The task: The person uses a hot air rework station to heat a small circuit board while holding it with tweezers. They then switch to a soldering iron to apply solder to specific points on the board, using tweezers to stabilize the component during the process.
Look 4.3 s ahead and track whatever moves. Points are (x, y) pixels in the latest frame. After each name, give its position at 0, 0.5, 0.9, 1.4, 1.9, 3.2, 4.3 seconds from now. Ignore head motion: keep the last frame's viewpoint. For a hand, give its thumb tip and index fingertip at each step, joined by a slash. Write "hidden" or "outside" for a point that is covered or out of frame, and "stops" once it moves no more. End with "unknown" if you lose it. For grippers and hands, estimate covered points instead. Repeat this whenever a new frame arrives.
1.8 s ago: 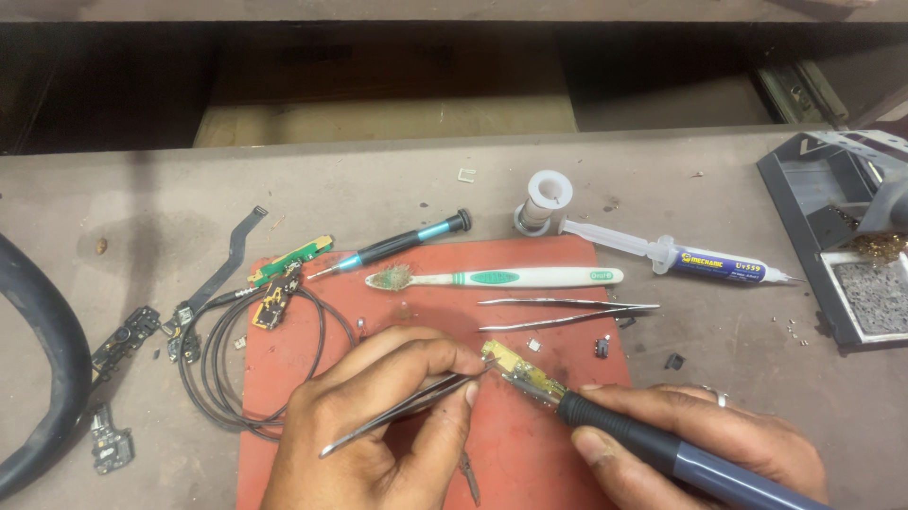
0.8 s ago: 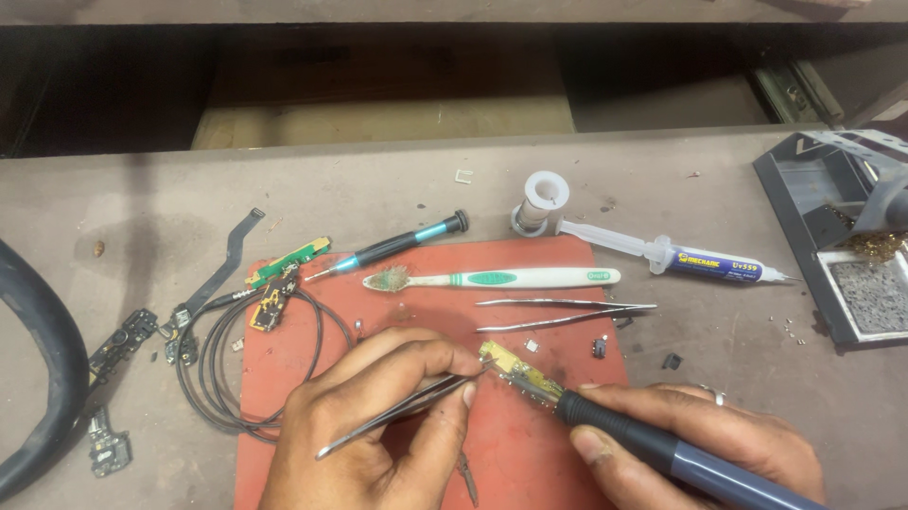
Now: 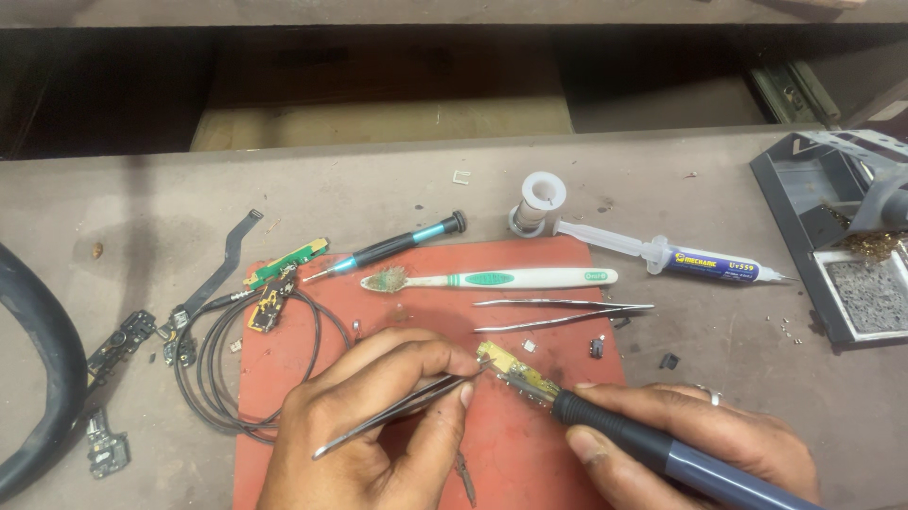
blue soldering iron with black grip: (663, 452) (662, 452) (663, 452) (664, 452) (662, 451) (717, 434) (719, 435)
metal tweezers: (393, 412) (393, 412) (394, 411) (394, 409) (394, 408) (396, 397) (462, 335)
left hand: (453, 396)/(461, 374) (452, 396)/(461, 374) (451, 396)/(459, 374) (451, 394)/(459, 372) (452, 393)/(460, 374) (458, 387)/(460, 359) (481, 355)/(511, 322)
right hand: (588, 443)/(595, 392) (586, 439)/(595, 389) (587, 439)/(596, 389) (588, 437)/(599, 391) (584, 437)/(595, 390) (628, 402)/(636, 373) (631, 400)/(638, 379)

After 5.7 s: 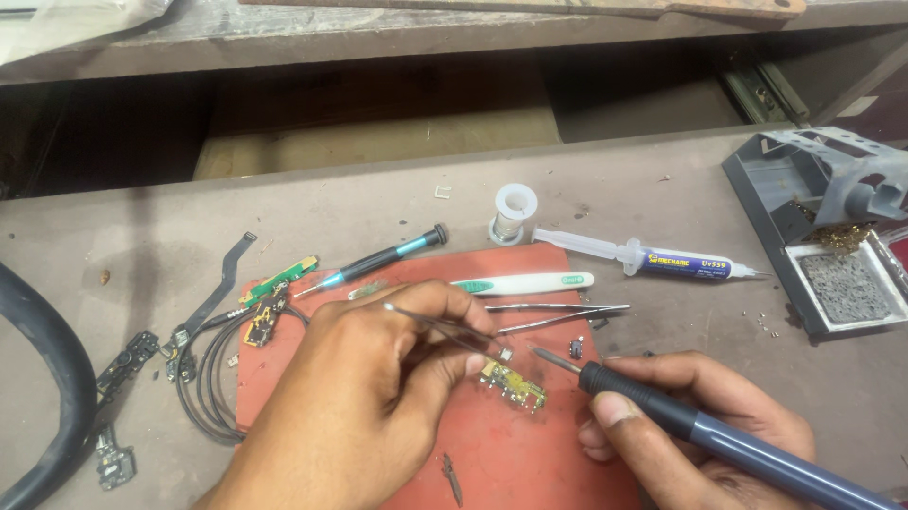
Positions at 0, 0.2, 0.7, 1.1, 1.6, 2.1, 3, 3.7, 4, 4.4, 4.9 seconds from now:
blue soldering iron with black grip: (698, 428) (698, 427) (696, 425) (692, 427) (691, 425) (691, 426) (686, 425) (677, 448) (663, 458) (662, 458) (655, 457)
metal tweezers: (443, 330) (424, 360) (415, 367) (417, 373) (426, 372) (428, 371) (427, 371) (421, 372) stops
tiny silver connector component: (505, 354) (495, 379) (499, 389) stops
left hand: (451, 359)/(481, 342) (449, 385)/(471, 360) (443, 394)/(463, 374) (445, 392)/(461, 368) (452, 396)/(465, 372) (455, 394)/(470, 371) (453, 395)/(466, 372) (449, 397)/(462, 378) stops
right hand: (610, 400)/(620, 375) (610, 400)/(619, 375) (609, 401)/(617, 377) (609, 407)/(617, 377) (607, 406)/(615, 376) (606, 406)/(614, 377) (604, 405)/(612, 378) (603, 421)/(607, 393) (588, 424)/(590, 407) (585, 427)/(596, 408) (584, 436)/(590, 410)

